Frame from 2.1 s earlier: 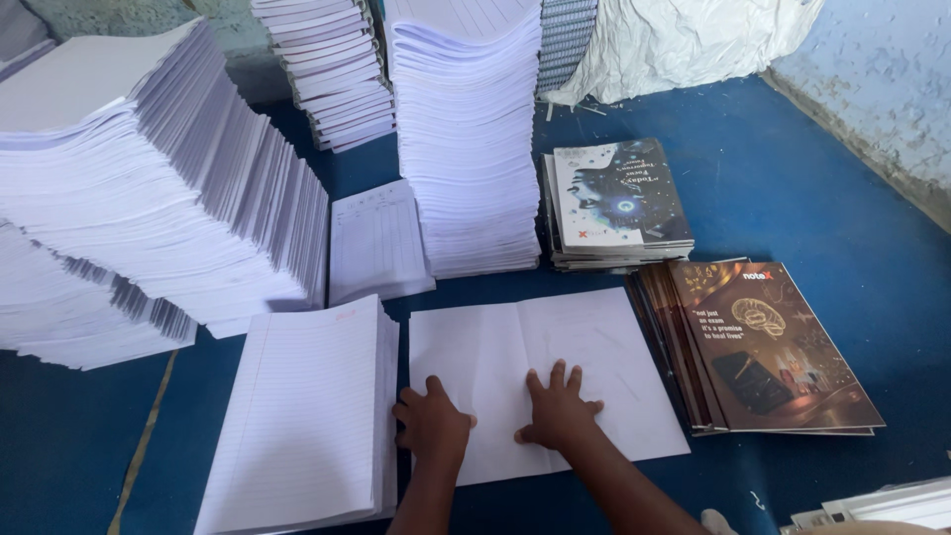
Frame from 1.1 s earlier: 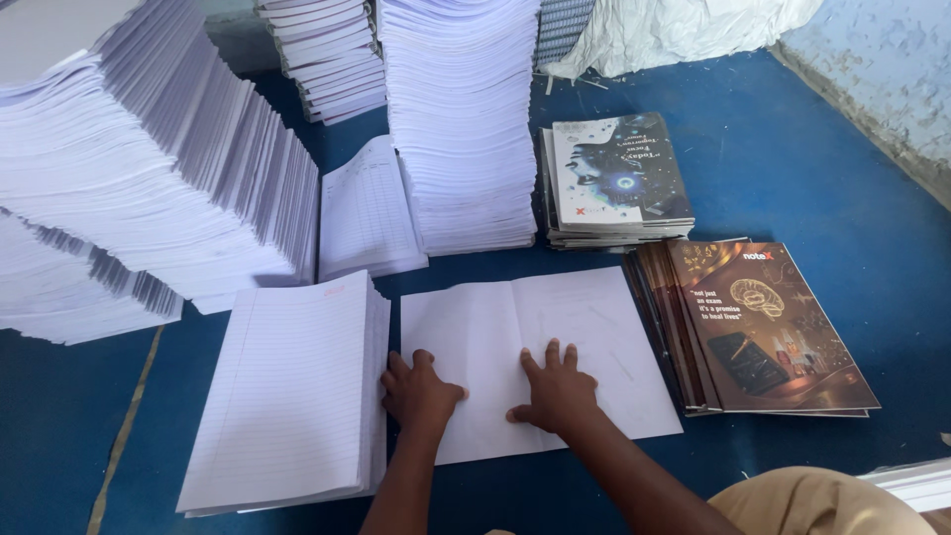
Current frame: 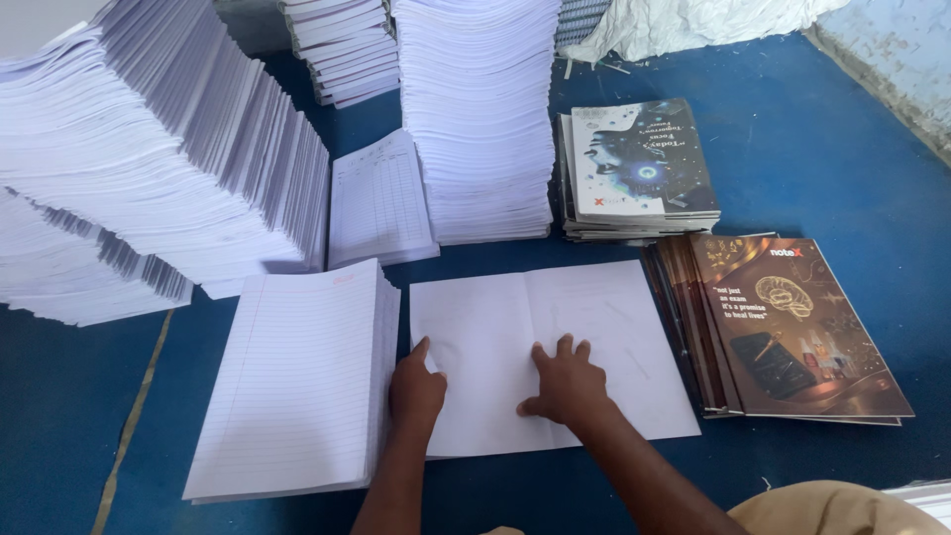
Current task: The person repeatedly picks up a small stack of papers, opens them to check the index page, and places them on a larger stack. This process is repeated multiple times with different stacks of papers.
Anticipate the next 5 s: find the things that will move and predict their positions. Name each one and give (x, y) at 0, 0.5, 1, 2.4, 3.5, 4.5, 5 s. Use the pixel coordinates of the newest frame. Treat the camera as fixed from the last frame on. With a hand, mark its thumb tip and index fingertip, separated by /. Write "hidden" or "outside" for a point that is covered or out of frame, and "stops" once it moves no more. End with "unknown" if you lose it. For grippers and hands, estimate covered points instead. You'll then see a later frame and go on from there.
bundle of ruled pages: (291, 379) (291, 379) (291, 379) (324, 349) (535, 281) (610, 338) (606, 338)
folded index sheet: (541, 357) (536, 356) (540, 355) (546, 357) (537, 417) (484, 361) (484, 362)
left hand: (439, 376)/(422, 336) (437, 375)/(421, 335) (437, 374)/(423, 342) (443, 350)/(418, 326) (438, 374)/(426, 333) stops
right hand: (521, 415)/(539, 345) (493, 333)/(518, 321) (386, 308)/(396, 323) (367, 328)/(383, 320) (574, 268)/(564, 239) (640, 322)/(640, 301) (635, 323)/(636, 301)

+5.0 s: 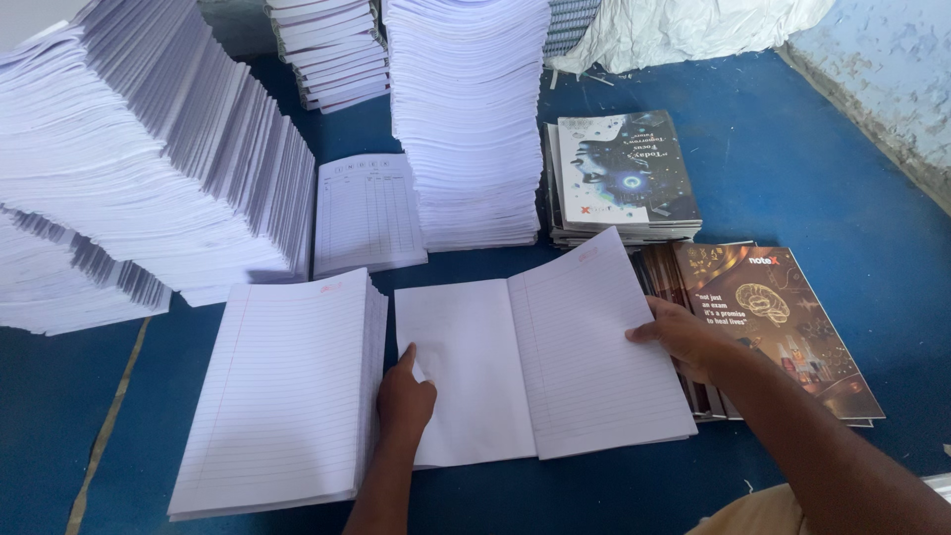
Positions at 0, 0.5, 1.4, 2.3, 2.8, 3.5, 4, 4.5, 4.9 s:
bundle of ruled pages: (599, 348) (598, 346) (606, 353) (610, 353) (603, 355) (598, 355) (596, 354) (592, 350) (581, 341)
folded index sheet: (475, 372) (469, 364) (491, 370) (585, 350) (598, 354) (595, 354) (594, 353) (592, 347) (581, 341)
left hand: (425, 386)/(409, 345) (436, 359)/(417, 326) (445, 348)/(459, 369) (500, 350)/(518, 364) (524, 378)/(521, 362) (447, 305)/(430, 289) (515, 359)/(502, 349) (508, 359)/(524, 363) (507, 355)/(520, 357)
right hand: (627, 332)/(627, 311) (627, 332)/(632, 309) (628, 338)/(634, 319) (632, 336)/(634, 324) (614, 325)/(621, 334) (614, 342)/(623, 324) (616, 340)/(624, 325) (612, 335)/(612, 324) (602, 332)/(602, 314)

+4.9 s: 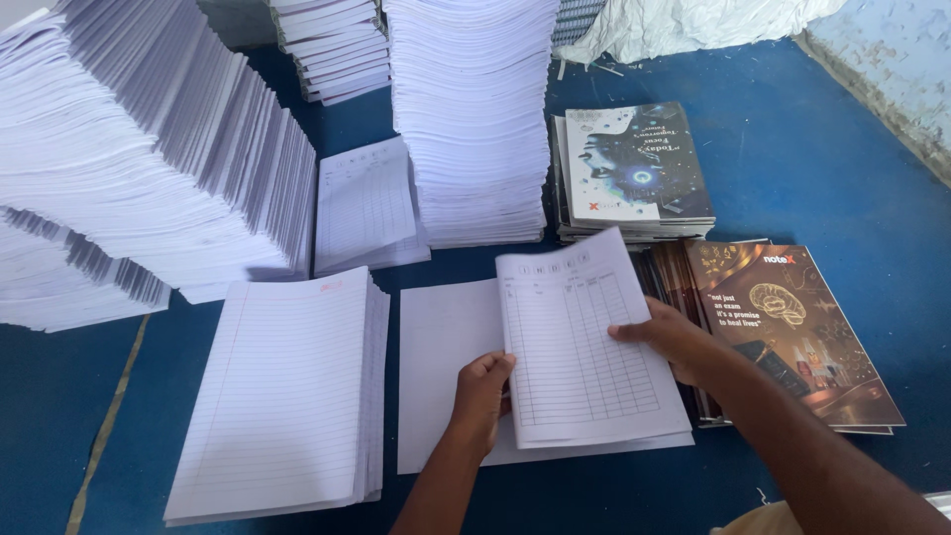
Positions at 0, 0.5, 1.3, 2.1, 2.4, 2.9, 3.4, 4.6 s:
bundle of ruled pages: (588, 342) (582, 276) (580, 292) (581, 293) (585, 294) (590, 299) (584, 291) (573, 353)
folded index sheet: (588, 342) (582, 279) (577, 299) (578, 299) (582, 299) (587, 306) (581, 299) (573, 353)
left hand: (512, 356)/(525, 357) (500, 329)/(505, 306) (502, 326)/(500, 302) (505, 327)/(501, 308) (512, 331)/(516, 329) (528, 343)/(530, 339) (518, 333)/(523, 328) (484, 342)/(444, 328)
right hand: (610, 332)/(610, 313) (614, 301)/(608, 291) (606, 316)/(600, 295) (609, 322)/(603, 302) (610, 326)/(603, 300) (601, 326)/(597, 300) (602, 319)/(602, 264) (595, 332)/(598, 323)

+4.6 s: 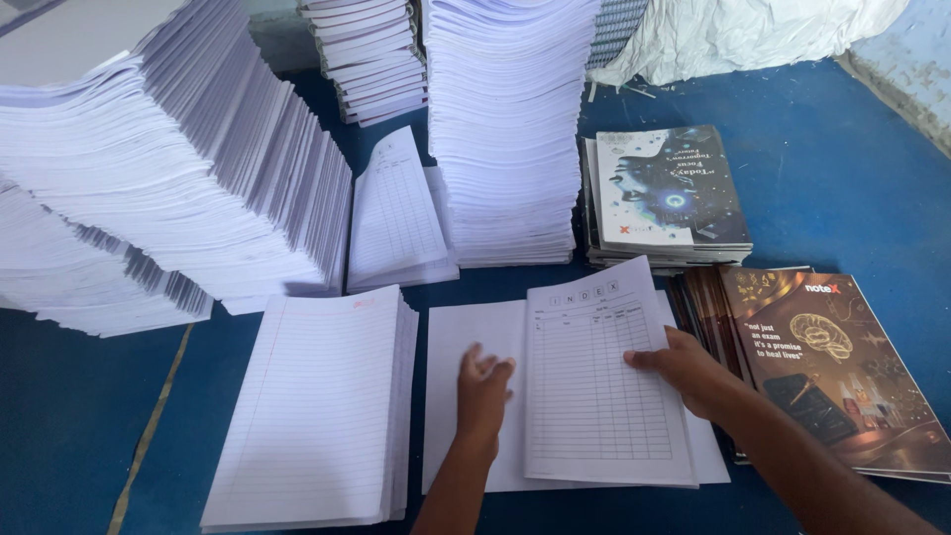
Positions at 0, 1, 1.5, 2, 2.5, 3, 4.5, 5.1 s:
bundle of ruled pages: (603, 376) (600, 372) (579, 372) (567, 382) (561, 377) (564, 368) (565, 258) outside
folded index sheet: (603, 376) (600, 372) (579, 372) (567, 382) (561, 377) (564, 368) (565, 258) outside
left hand: (513, 362)/(473, 346) (520, 370)/(522, 371) (509, 375)/(522, 377) (502, 383)/(511, 384) (500, 378)/(507, 380) (500, 374)/(510, 375) (496, 374)/(507, 380) (511, 380)/(510, 387)
right hand: (627, 356)/(629, 346) (626, 350)/(622, 342) (611, 367)/(611, 367) (608, 404)/(611, 406) (614, 421)/(624, 417) (628, 402)/(629, 397) (691, 318)/(668, 308) (729, 34)/(709, 43)

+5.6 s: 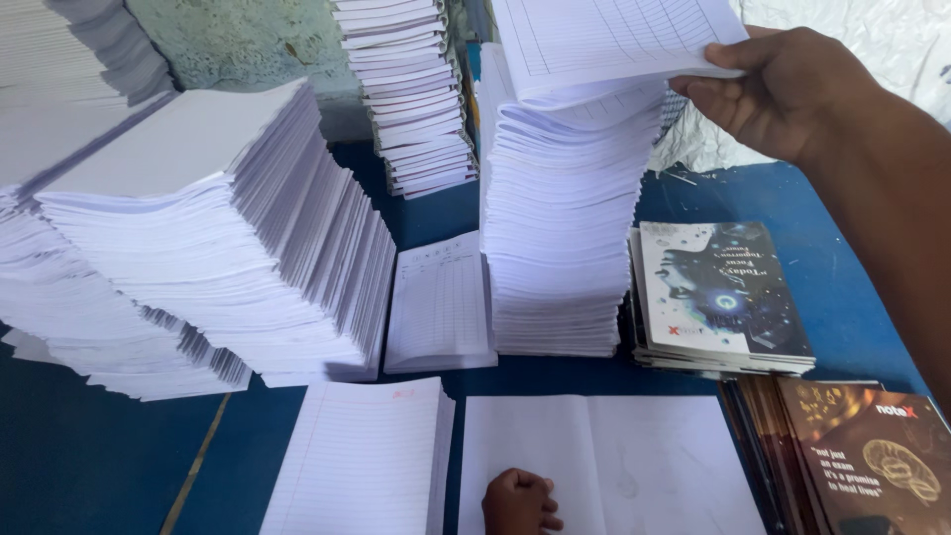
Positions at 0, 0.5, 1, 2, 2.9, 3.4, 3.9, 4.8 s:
bundle of ruled pages: (617, 36) (582, 45) (581, 69) (568, 73) (568, 65) (575, 74) (590, 68) (578, 72)
folded index sheet: (617, 33) (582, 40) (580, 64) (568, 71) (568, 62) (575, 72) (590, 66) (578, 70)
right hand: (721, 45)/(700, 42) (664, 44)/(654, 46) (654, 68)/(643, 73) (633, 74)/(627, 74) (639, 80)/(636, 76) (622, 74)/(644, 48) (504, 94)/(499, 82) (488, 102)/(488, 91)

